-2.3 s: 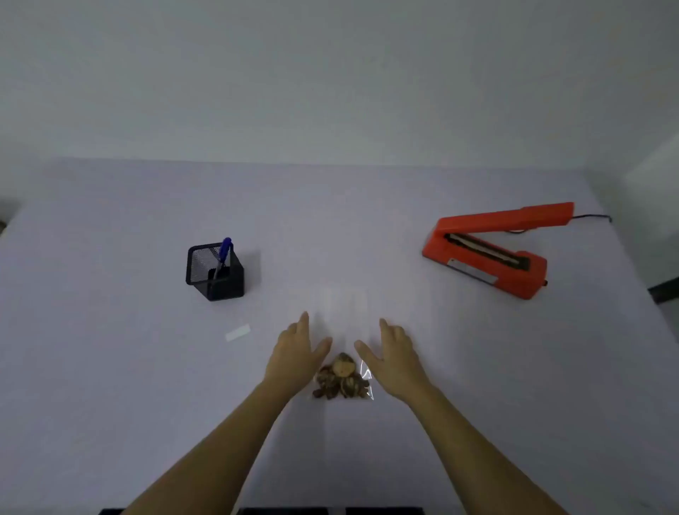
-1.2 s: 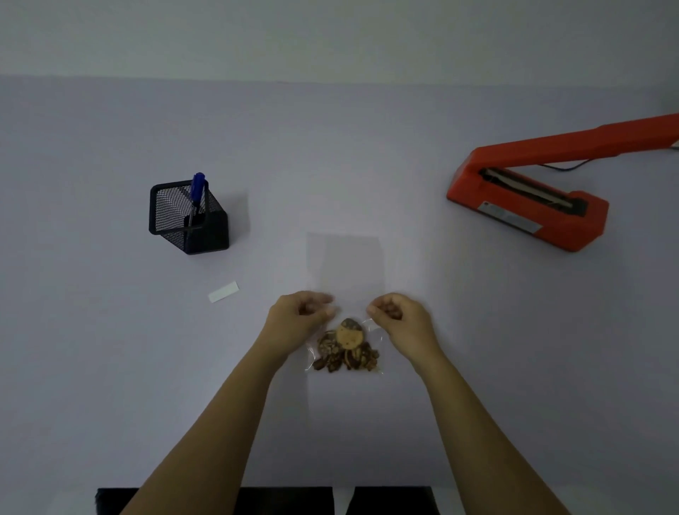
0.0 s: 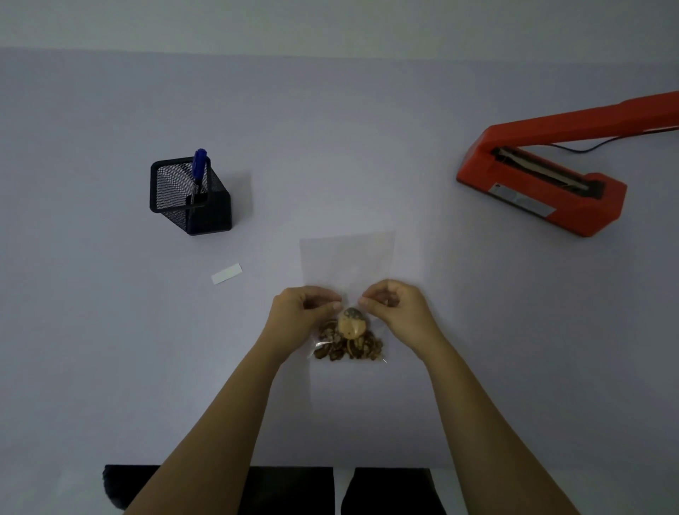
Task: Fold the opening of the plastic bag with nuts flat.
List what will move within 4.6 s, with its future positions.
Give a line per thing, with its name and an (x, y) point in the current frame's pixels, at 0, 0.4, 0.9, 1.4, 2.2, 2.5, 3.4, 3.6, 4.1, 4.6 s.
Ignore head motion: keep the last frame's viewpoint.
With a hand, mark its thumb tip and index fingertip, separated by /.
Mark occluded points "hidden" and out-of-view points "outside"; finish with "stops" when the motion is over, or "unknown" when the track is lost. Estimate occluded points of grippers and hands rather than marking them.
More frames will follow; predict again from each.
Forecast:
left hand: (339, 303)/(339, 300) (342, 303)/(343, 297) (336, 309)/(334, 294) (334, 307)/(315, 273) (344, 297)/(345, 298) (353, 295)/(342, 298) (328, 296)/(342, 285) (329, 295)/(346, 271) (339, 301)/(343, 234) (333, 294)/(344, 289)
right hand: (359, 301)/(363, 297) (360, 304)/(369, 296) (362, 305)/(363, 296) (369, 299)/(373, 292) (371, 295)/(368, 293) (362, 298)/(368, 299) (371, 296)/(371, 290) (372, 294)/(367, 280) (371, 291)/(368, 241) (372, 287)/(362, 271)

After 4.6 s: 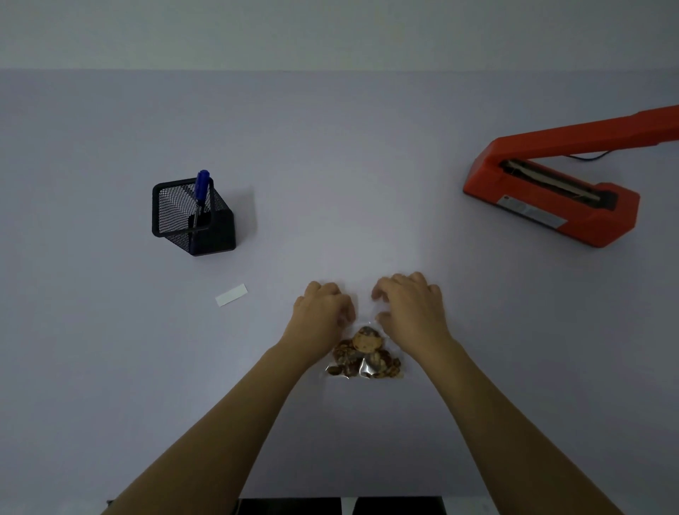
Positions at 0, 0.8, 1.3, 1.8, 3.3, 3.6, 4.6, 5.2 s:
left hand: (341, 314)/(353, 308) (349, 320)/(354, 253) (345, 315)/(358, 285) (351, 317)/(352, 249) (367, 311)/(354, 313) (358, 313)/(347, 318) (347, 311)/(357, 267) (345, 307)/(354, 287)
right hand: (382, 306)/(370, 289) (380, 304)/(372, 250) (379, 303)/(366, 275) (379, 309)/(387, 244) (374, 308)/(379, 309) (374, 311)/(378, 311) (378, 308)/(378, 262) (377, 306)/(380, 267)

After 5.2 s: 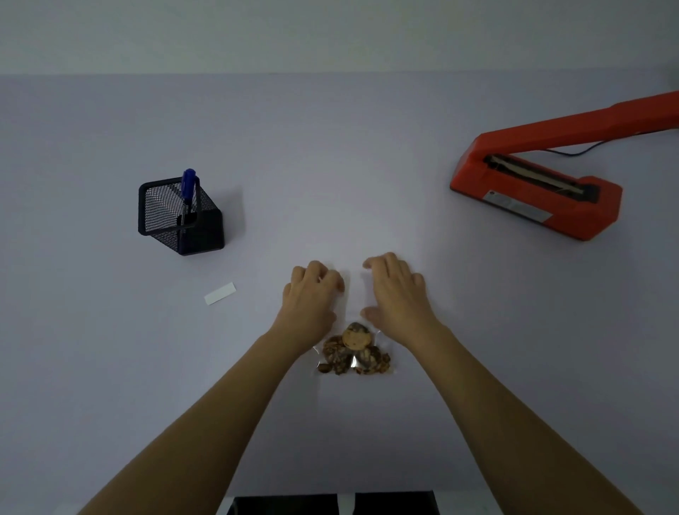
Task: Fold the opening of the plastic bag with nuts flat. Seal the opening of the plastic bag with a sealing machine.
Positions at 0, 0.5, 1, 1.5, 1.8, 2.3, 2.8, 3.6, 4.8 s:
clear plastic bag of nuts: (354, 320) (354, 320) (354, 320) (355, 319) (355, 320) (396, 298) (507, 266) (537, 238) (522, 243)
left hand: (330, 306)/(339, 286) (335, 311)/(338, 260) (336, 312)/(324, 246) (332, 311)/(327, 276) (334, 313)/(332, 281) (377, 288)/(377, 263) (487, 237)/(476, 217) (509, 203)/(514, 218) (502, 200)/(505, 213)
right hand: (361, 305)/(364, 265) (361, 307)/(353, 259) (362, 309)/(371, 242) (373, 311)/(368, 272) (369, 312)/(364, 283) (420, 283)/(423, 268) (535, 255)/(538, 241) (580, 224)/(585, 219) outside

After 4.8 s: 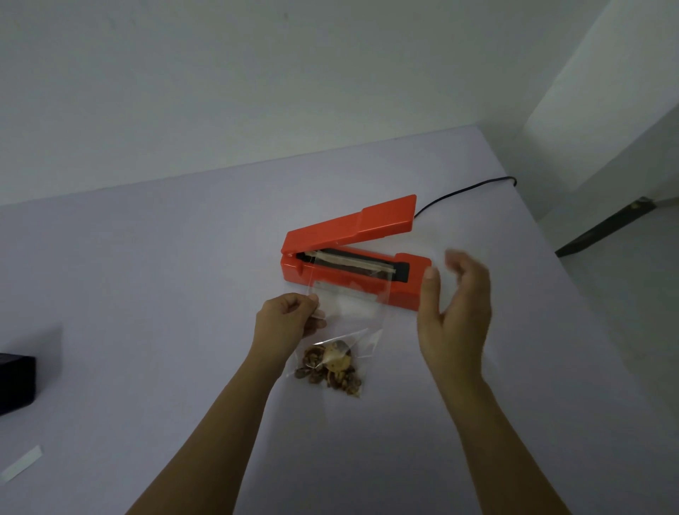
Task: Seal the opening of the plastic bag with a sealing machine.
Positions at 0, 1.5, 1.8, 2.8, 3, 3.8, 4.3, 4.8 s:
left hand: (313, 296)/(320, 308) (313, 295)/(318, 306) (314, 296)/(320, 306) (314, 297)/(320, 306) (313, 296)/(320, 306) (313, 296)/(317, 303) (311, 295)/(314, 300) (311, 295)/(312, 296)
right hand: (432, 263)/(445, 243) (409, 271)/(408, 247) (411, 272)/(409, 247) (411, 271)/(410, 246) (412, 271)/(410, 246) (409, 271)/(407, 243) (408, 255)/(419, 212) (290, 167)/(322, 100)

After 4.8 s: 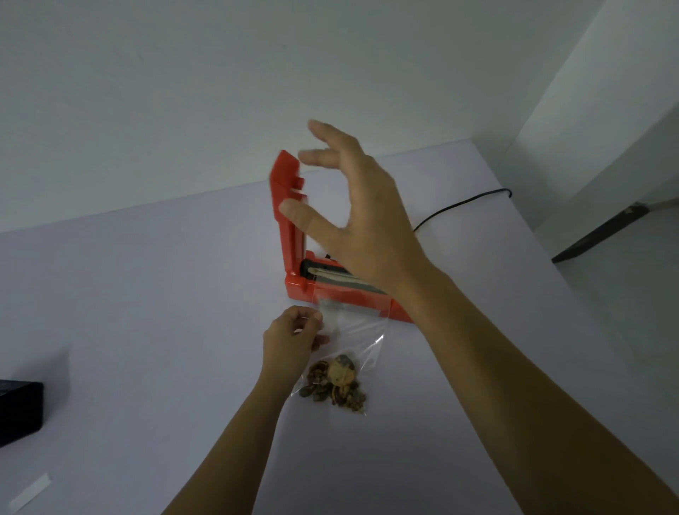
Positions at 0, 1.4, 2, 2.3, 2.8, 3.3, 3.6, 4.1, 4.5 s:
clear plastic bag of nuts: (344, 350) (344, 333) (339, 330) (338, 320) (336, 328) (326, 315) (321, 317) (314, 313) (280, 388)
red heat sealer: (350, 285) (334, 263) stops
left hand: (315, 312)/(317, 313) (314, 304)/(327, 276) (314, 302)/(329, 278) (310, 302)/(330, 279) (310, 300)/(329, 277) (311, 301)/(323, 274) (313, 298)/(322, 274) (304, 298)/(306, 295) (253, 370)/(259, 376)
right hand: (296, 196)/(324, 131) (381, 294)/(377, 299) (381, 287)/(376, 302) (376, 279)/(371, 287) (366, 282)/(363, 286) (345, 275)/(343, 279) (340, 281)/(338, 285) (351, 296)/(349, 299) (323, 339)/(315, 345)

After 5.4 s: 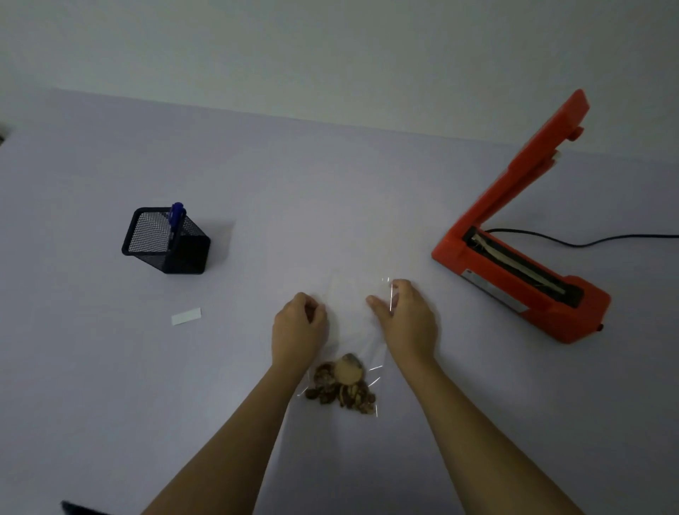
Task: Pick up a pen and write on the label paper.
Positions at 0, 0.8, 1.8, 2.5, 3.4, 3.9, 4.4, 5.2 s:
clear plastic bag of nuts: (350, 354) (293, 335) stops
blue marker pen: (174, 226) (174, 226) (173, 182) (230, 247) (197, 299) (232, 306) (211, 322) (213, 320)
small blue pen cap: hidden hidden (124, 209) (177, 273) (87, 313) stops
left hand: (316, 304)/(315, 311) (118, 202)/(140, 214) (144, 216)/(155, 210) (172, 270)/(190, 271) (94, 317)/(84, 303) (153, 333)/(154, 324) (165, 327)/(178, 316) (156, 317)/(165, 311)
right hand: (371, 294)/(393, 283) (168, 195)/(185, 185) (170, 117)/(171, 129) (235, 210)/(206, 239) (157, 277)/(171, 291) (184, 286)/(188, 303) (157, 286)/(179, 311) (171, 287)/(185, 316)

